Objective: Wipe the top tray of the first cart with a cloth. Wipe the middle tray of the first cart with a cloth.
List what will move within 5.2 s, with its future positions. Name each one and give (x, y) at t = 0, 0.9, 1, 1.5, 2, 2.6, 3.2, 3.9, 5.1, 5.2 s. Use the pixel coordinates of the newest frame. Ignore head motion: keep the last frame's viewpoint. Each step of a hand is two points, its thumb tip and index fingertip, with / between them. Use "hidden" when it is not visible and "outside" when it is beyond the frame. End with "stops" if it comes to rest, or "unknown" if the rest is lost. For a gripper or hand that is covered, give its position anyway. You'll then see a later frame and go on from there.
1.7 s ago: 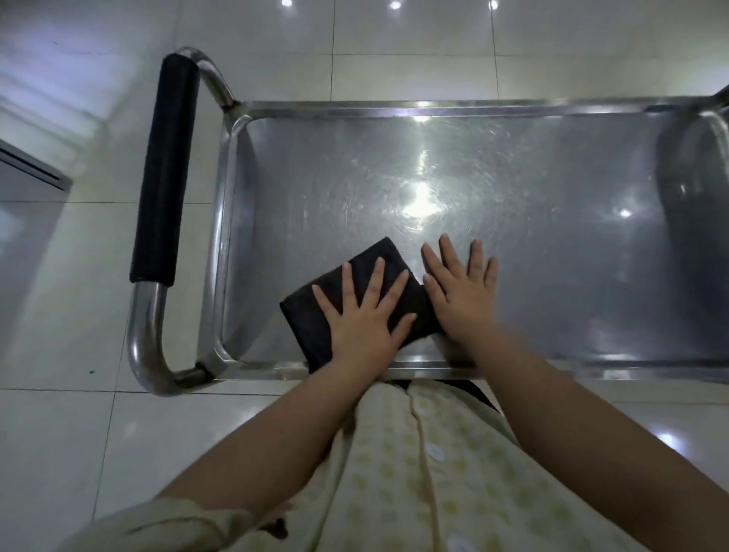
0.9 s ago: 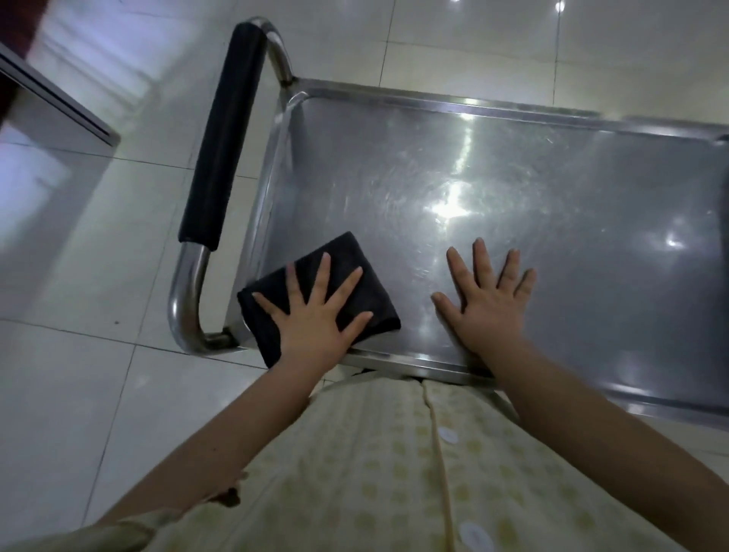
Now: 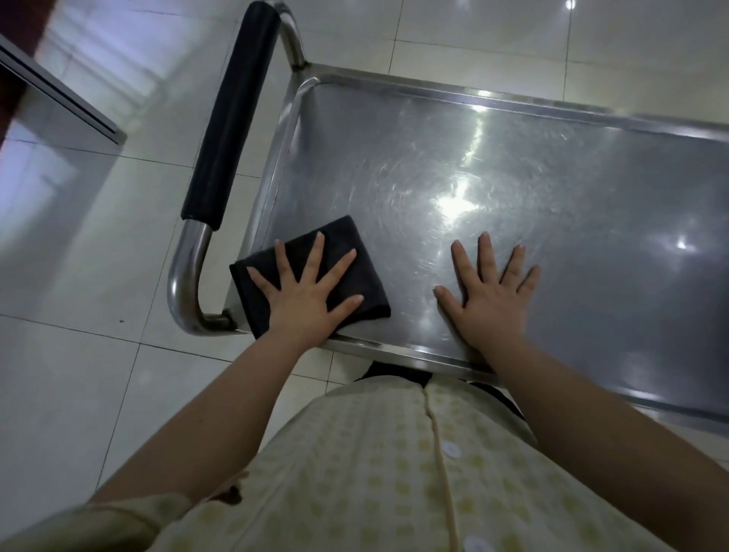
dark folded cloth: (310, 281) (351, 296) (399, 298) (385, 285) (513, 326) (542, 330) outside outside (539, 358) (537, 358)
left hand: (358, 294)/(347, 247) (395, 323)/(392, 273) (446, 328)/(447, 278) (426, 313)/(426, 264) (530, 341)/(545, 300) (523, 283)/(533, 258) (693, 323)/(690, 323) (604, 541)/(608, 528) (537, 337)/(534, 328) (533, 330)/(533, 321)
right hand: (439, 286)/(462, 243) (480, 309)/(499, 265) (491, 301)/(504, 262) (557, 313)/(578, 275) (579, 293)/(584, 269) (603, 301)/(586, 288) outside outside (574, 338)/(574, 331) (571, 343)/(576, 332)

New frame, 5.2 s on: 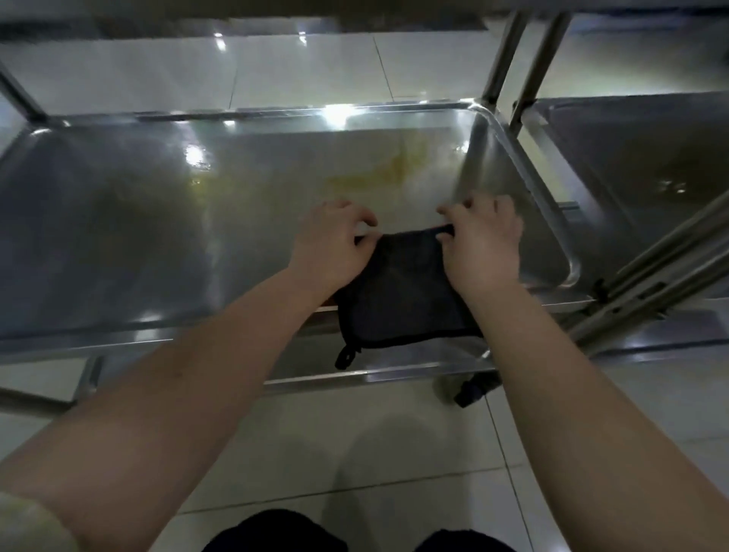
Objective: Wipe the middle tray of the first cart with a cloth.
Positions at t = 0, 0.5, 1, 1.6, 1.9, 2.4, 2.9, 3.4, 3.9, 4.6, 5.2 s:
dark folded cloth: (408, 286) (401, 212) (398, 264) (392, 257) (381, 206) (477, 177) (407, 191) (392, 234) (434, 254) (387, 264) (364, 261)
left hand: (372, 225)/(372, 218) (314, 219)/(302, 180) (308, 217)/(308, 188) (295, 214)/(290, 181) (300, 215)/(293, 187) (305, 215)/(303, 186) (303, 216)/(302, 187) (303, 217)/(302, 188) (308, 218)/(305, 190) (304, 215)/(307, 191) (411, 260)/(398, 218)
right hand: (443, 234)/(443, 215) (357, 203)/(365, 173) (349, 257)/(352, 216) (341, 249)/(347, 210) (336, 198)/(344, 168) (435, 170)/(446, 147) (367, 189)/(370, 161) (343, 236)/(346, 200) (388, 245)/(395, 208) (338, 256)/(350, 217) (426, 231)/(434, 204)

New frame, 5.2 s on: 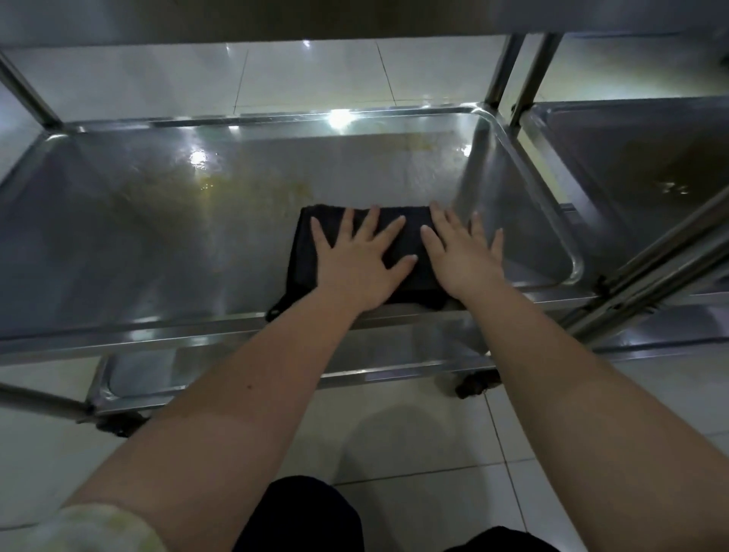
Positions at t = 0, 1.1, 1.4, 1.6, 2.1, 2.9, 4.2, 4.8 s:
dark folded cloth: (367, 256) (256, 216) (269, 197) (221, 275) (188, 237) (173, 240) (111, 232) (41, 301)
left hand: (412, 255)/(399, 215) (298, 209)/(287, 177) (308, 197)/(301, 166) (263, 276)/(265, 231) (233, 230)/(219, 195) (222, 235)/(210, 196) (158, 226)/(147, 190) (97, 301)/(99, 249)
right hand: (426, 228)/(434, 202) (347, 219)/(350, 190) (350, 217)/(353, 190) (353, 218)/(358, 193) (271, 213)/(278, 185) (273, 214)/(279, 185) (206, 213)/(216, 186) (201, 218)/(206, 191)

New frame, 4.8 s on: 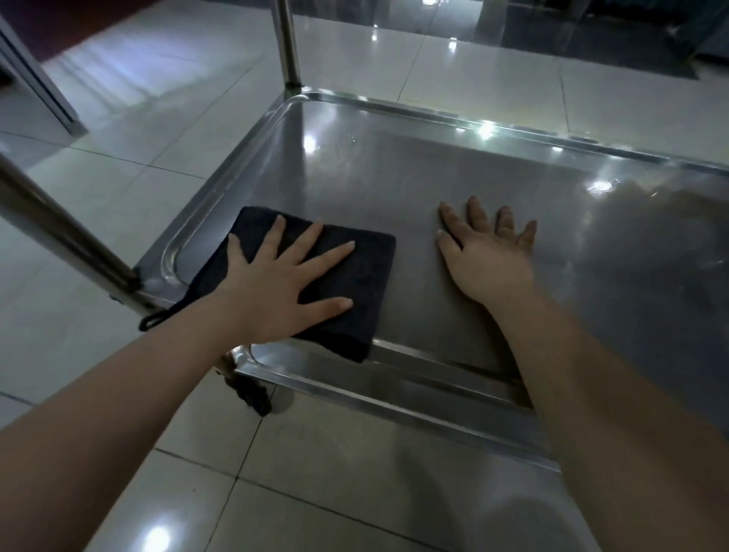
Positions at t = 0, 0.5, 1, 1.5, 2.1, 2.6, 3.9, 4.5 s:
dark folded cloth: (294, 282) (337, 185) (260, 282) (321, 180) (250, 276) (305, 289) (640, 358) outside
left hand: (351, 304)/(351, 240) (391, 196)/(381, 160) (307, 297)/(312, 240) (368, 189)/(361, 152) (303, 289)/(302, 231) (352, 315)/(346, 250) outside/(688, 321) (555, 318)/(554, 272)
right hand: (441, 232)/(446, 201) (426, 239)/(440, 204) (425, 241)/(441, 205) (426, 241)/(440, 204) (426, 243)/(442, 207) (504, 285)/(516, 241) outside outside

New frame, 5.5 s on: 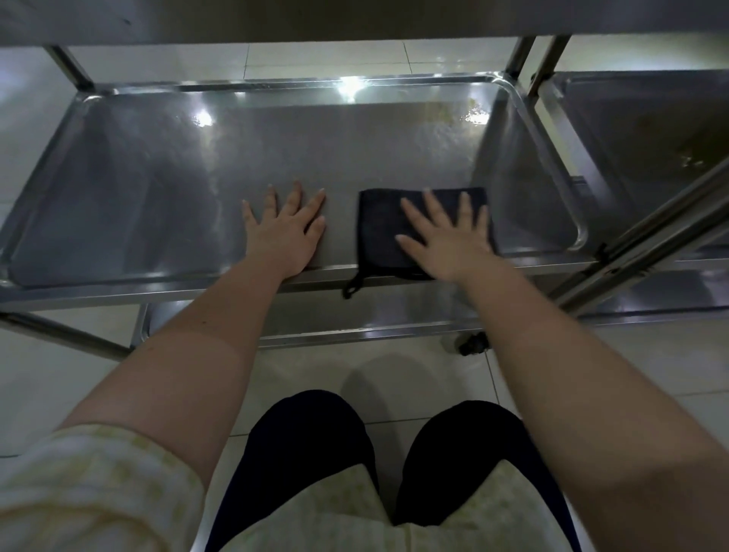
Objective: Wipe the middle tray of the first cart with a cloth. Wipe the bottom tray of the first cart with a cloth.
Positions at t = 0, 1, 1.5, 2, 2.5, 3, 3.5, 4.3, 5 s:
dark folded cloth: (427, 233) (407, 229) (493, 252) (461, 347) (448, 310) (432, 298) (432, 297) (434, 309) (428, 275)
left hand: (321, 217)/(321, 188) (392, 257)/(407, 213) (441, 242)/(469, 215) (426, 343)/(440, 331) (428, 299)/(435, 290) (409, 316)/(410, 305) (379, 284)/(375, 262) (378, 282)/(375, 262) (375, 282)/(367, 261)
right hand: (399, 236)/(408, 199) (445, 233)/(427, 209) (553, 240)/(535, 217) (494, 342)/(482, 328) (470, 292)/(465, 286) (446, 320)/(445, 313) (410, 301)/(416, 274) (415, 311)/(417, 286) (406, 277)/(411, 255)

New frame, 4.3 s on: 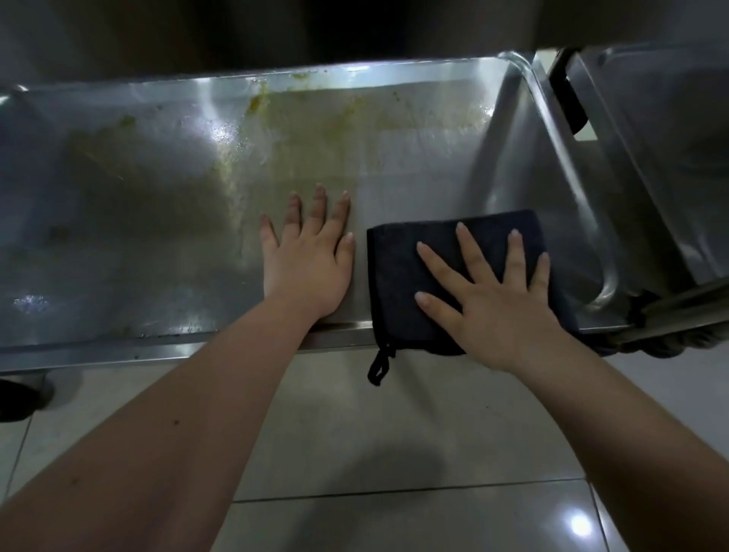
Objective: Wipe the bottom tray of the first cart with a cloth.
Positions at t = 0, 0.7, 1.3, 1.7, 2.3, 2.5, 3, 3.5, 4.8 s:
dark folded cloth: (465, 285) (451, 213) (436, 181) (493, 159) (466, 266) (440, 271) (537, 262) (347, 238) (325, 170)
left hand: (347, 229)/(342, 188) (342, 230)/(328, 188) (337, 230)/(321, 184) (341, 230)/(328, 185) (342, 230)/(331, 187) (337, 231)/(329, 187) (248, 245)/(250, 205) (241, 242)/(237, 195) (238, 239)/(234, 196)
right hand: (422, 290)/(428, 234) (405, 218)/(417, 176) (392, 188)/(404, 150) (452, 162)/(467, 127) (417, 274)/(431, 220) (395, 285)/(403, 229) (483, 266)/(499, 217) (296, 243)/(315, 194) (281, 180)/(295, 142)

